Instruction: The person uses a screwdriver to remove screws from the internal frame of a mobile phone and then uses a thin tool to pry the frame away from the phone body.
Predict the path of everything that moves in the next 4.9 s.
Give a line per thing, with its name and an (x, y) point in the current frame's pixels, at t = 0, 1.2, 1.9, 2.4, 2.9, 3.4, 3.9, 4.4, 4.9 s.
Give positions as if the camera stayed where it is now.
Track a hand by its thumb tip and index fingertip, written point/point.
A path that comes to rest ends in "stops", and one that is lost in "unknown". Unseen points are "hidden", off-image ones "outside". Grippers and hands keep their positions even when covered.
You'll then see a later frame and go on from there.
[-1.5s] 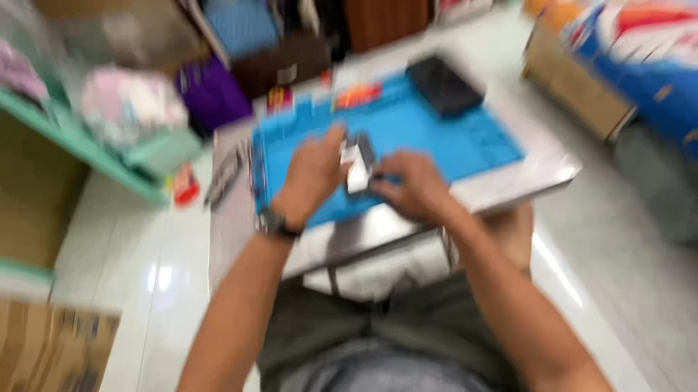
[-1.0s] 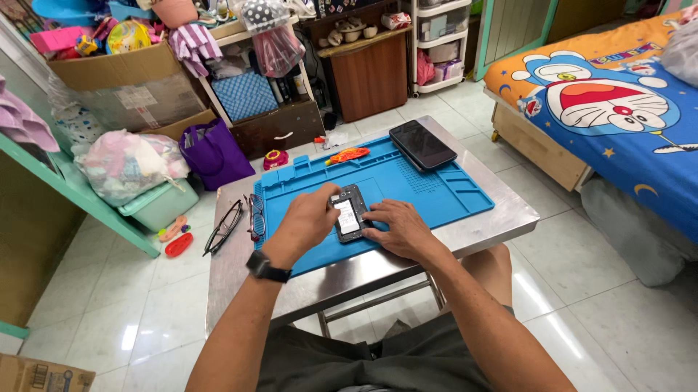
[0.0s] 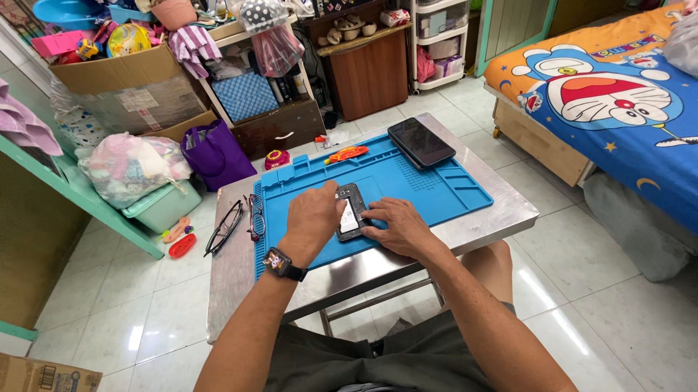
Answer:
left hand: (339, 202)/(332, 194) (340, 207)/(343, 190) (335, 210)/(337, 191) (337, 206)/(334, 185) (341, 211)/(331, 178) (337, 205)/(334, 182) (330, 203)/(330, 191) (341, 206)/(345, 190) (338, 207)/(333, 188)

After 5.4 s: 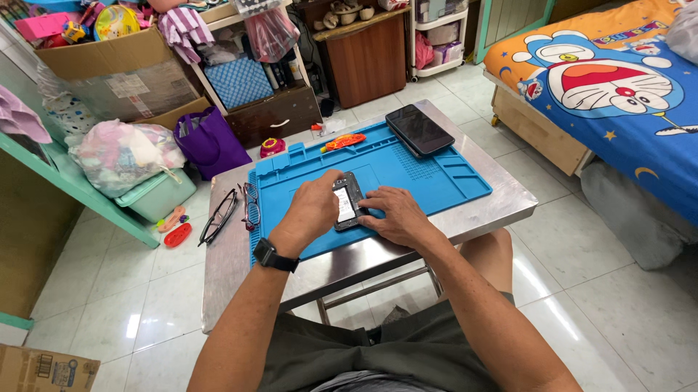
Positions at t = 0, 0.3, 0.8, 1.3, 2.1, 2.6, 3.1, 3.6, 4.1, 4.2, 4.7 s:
left hand: (332, 196)/(341, 176) (331, 197)/(333, 174) (337, 194)/(335, 175) (339, 200)/(323, 167) (332, 195)/(333, 181) (338, 198)/(341, 181) (346, 199)/(348, 181) (335, 192)/(330, 182) (340, 199)/(349, 179) (338, 198)/(348, 178) (337, 198)/(343, 179)

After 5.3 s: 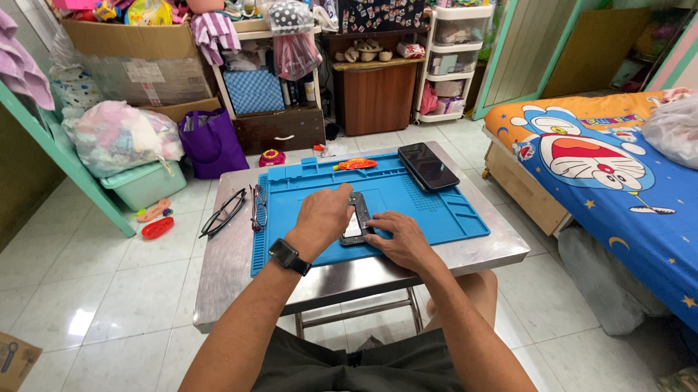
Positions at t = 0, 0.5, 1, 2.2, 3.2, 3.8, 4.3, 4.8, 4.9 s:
small precision screwdriver: hidden hidden hidden hidden (324, 181) (331, 183) (337, 179) (342, 175) (342, 175)
left hand: (348, 208)/(348, 192) (345, 204)/(338, 195) (346, 208)/(350, 198) (346, 212)/(347, 196) (328, 184)/(330, 160) (334, 180)/(337, 158) (340, 177)/(342, 154) stops

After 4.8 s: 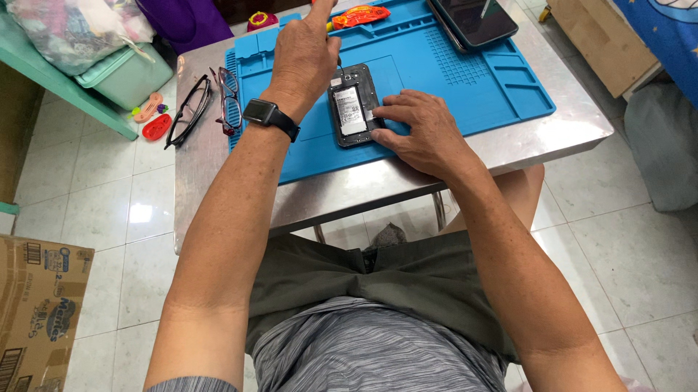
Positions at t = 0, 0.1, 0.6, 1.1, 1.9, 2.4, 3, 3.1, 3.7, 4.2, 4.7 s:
small precision screwdriver: (332, 37) (331, 36) (333, 42) (337, 19) (335, 45) stops
left hand: (336, 38)/outside (336, 37)/outside (333, 34)/(335, 0) (332, 14)/outside (341, 26)/(334, 20) (342, 24)/(332, 16) (338, 28)/(337, 10) (341, 33)/(346, 12) (336, 28)/(333, 15) (336, 33)/(336, 14) (337, 30)/(340, 12)

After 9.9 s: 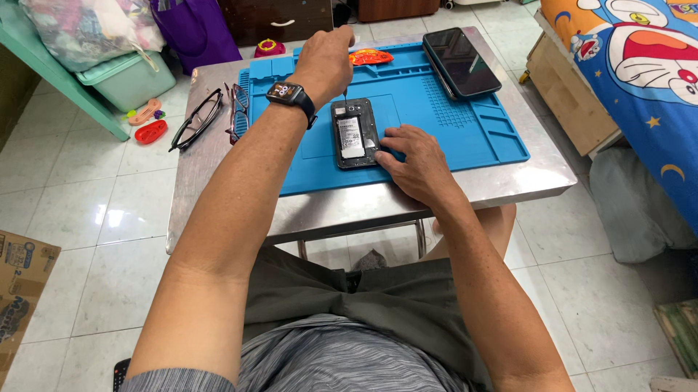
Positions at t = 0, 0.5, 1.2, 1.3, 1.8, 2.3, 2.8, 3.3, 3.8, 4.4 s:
small precision screwdriver: (346, 76) (347, 77) (348, 76) (349, 76) (362, 76) (364, 77) (362, 75) (364, 76) stops
left hand: (340, 61)/(349, 47) (342, 74)/(359, 46) (341, 70)/(353, 52) (336, 75)/(356, 52) (362, 64)/(371, 41) (364, 66)/(374, 42) (363, 67)/(373, 41) (371, 63)/(367, 51) (371, 72)/(372, 55) (375, 67)/(369, 54)

